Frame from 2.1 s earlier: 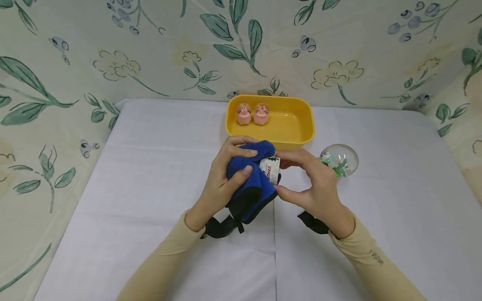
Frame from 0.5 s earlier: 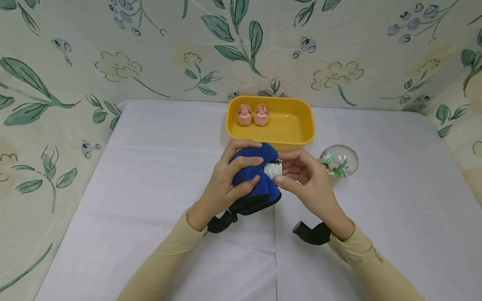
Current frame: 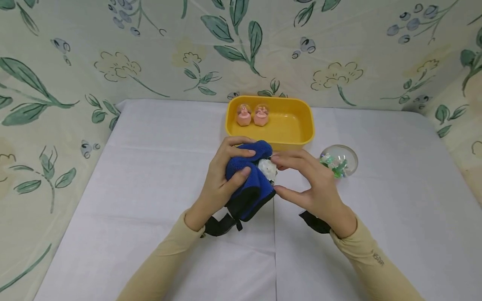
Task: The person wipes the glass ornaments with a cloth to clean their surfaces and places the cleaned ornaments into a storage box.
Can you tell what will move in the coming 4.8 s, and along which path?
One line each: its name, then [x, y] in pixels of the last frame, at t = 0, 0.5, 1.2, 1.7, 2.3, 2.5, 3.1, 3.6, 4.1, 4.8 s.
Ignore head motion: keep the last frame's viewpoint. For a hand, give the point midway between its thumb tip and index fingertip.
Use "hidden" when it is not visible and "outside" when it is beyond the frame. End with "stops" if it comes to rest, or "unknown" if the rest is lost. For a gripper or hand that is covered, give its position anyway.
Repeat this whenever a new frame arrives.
small Santa snow globe with white base: [264, 170] [268, 172] [266, 174] [264, 171] [265, 174] [268, 175] [266, 171] [271, 173] stops
left hand: [256, 161] [264, 171] [261, 171] [258, 169] [260, 173] [264, 176] [258, 162] [268, 177] [272, 182] [264, 174]

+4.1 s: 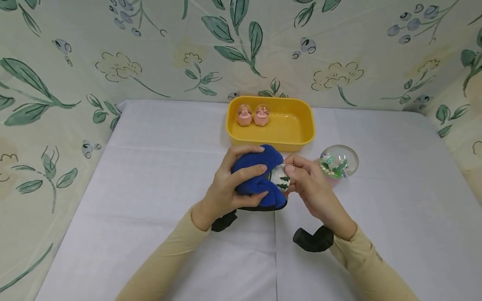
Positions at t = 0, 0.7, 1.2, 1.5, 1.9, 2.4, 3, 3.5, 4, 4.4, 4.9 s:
blue cleaning cloth: [258, 177] [255, 177] [248, 171] [247, 169] [248, 172] [250, 178] [256, 178] [263, 179] [257, 181] stops
small Santa snow globe with white base: [273, 176] [273, 174] [279, 166] [290, 161] [296, 161] [295, 167] [277, 174] [279, 172] [274, 169] [275, 174] [275, 174]
left hand: [272, 182] [264, 174] [252, 162] [248, 158] [249, 160] [254, 165] [266, 163] [275, 174] [264, 162] [266, 169] [266, 170]
right hand: [285, 170] [281, 172] [291, 167] [294, 155] [298, 155] [294, 167] [284, 177] [291, 173] [284, 166] [287, 174] [289, 168]

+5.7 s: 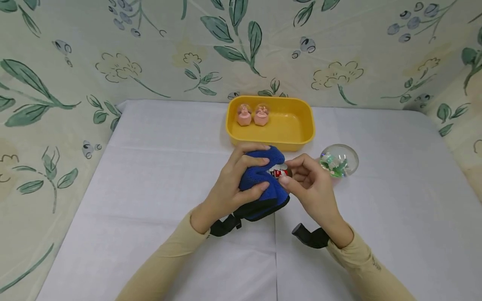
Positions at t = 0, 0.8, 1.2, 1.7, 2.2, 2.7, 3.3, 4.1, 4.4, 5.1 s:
blue cleaning cloth: [262, 183] [261, 184] [258, 185] [257, 185] [259, 183] [258, 184] [251, 184] [261, 183] [253, 184] [262, 180]
left hand: [271, 172] [270, 175] [265, 167] [264, 167] [267, 171] [265, 167] [255, 158] [267, 167] [256, 159] [273, 177]

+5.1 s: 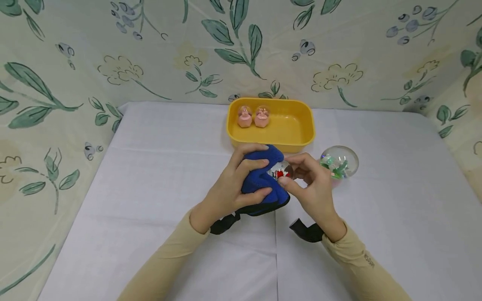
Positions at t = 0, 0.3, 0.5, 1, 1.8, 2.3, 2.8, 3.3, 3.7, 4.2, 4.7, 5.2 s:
blue cleaning cloth: [262, 181] [262, 179] [259, 178] [247, 171] [243, 173] [243, 175] [243, 176] [246, 178] stops
small Santa snow globe with white base: [278, 172] [276, 170] [275, 167] [283, 160] [293, 125] [288, 107] [285, 111] [281, 114] stops
left hand: [273, 178] [269, 168] [263, 162] [247, 152] [243, 153] [243, 155] [244, 157] [249, 158] stops
right hand: [286, 169] [284, 164] [284, 162] [293, 152] [302, 114] [297, 98] [292, 101] [286, 105] [284, 108] [283, 110] [289, 100] [320, 83]

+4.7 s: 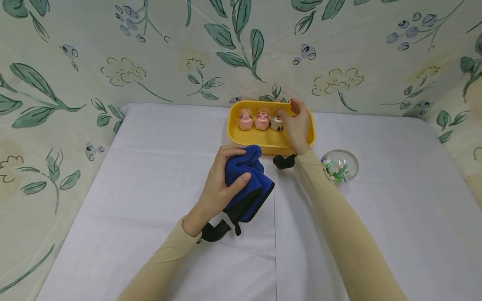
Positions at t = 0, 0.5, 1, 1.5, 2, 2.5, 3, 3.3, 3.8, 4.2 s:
large snow globe with pink base: [337, 169] [337, 169] [337, 169] [337, 169] [337, 169] [337, 169] [339, 169] [338, 170] [329, 164] [315, 169]
right hand: [290, 104] [321, 86] [363, 98] [382, 126] [363, 174] [341, 179] [334, 177] [333, 177] [333, 176] [318, 177]

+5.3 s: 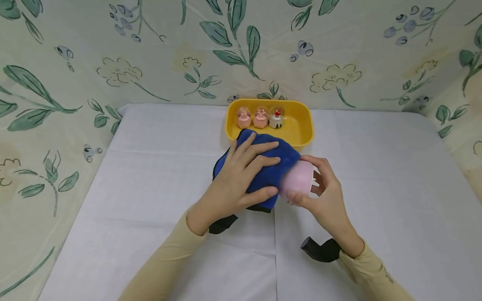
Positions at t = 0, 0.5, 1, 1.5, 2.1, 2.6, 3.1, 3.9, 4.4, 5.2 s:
blue cleaning cloth: [258, 168] [268, 170] [260, 168] [270, 171] [264, 171] [269, 170] [261, 170] [257, 169] [261, 170] [256, 169]
large snow globe with pink base: [286, 174] [288, 173] [278, 173] [288, 172] [280, 174] [285, 174] [277, 173] stops
left hand: [280, 174] [282, 178] [273, 167] [281, 180] [278, 174] [280, 177] [274, 173] [270, 173] [272, 175] [269, 173]
right hand: [300, 175] [301, 172] [296, 177] [301, 167] [296, 180] [297, 170] [291, 179] [291, 179] [293, 175] [291, 180]

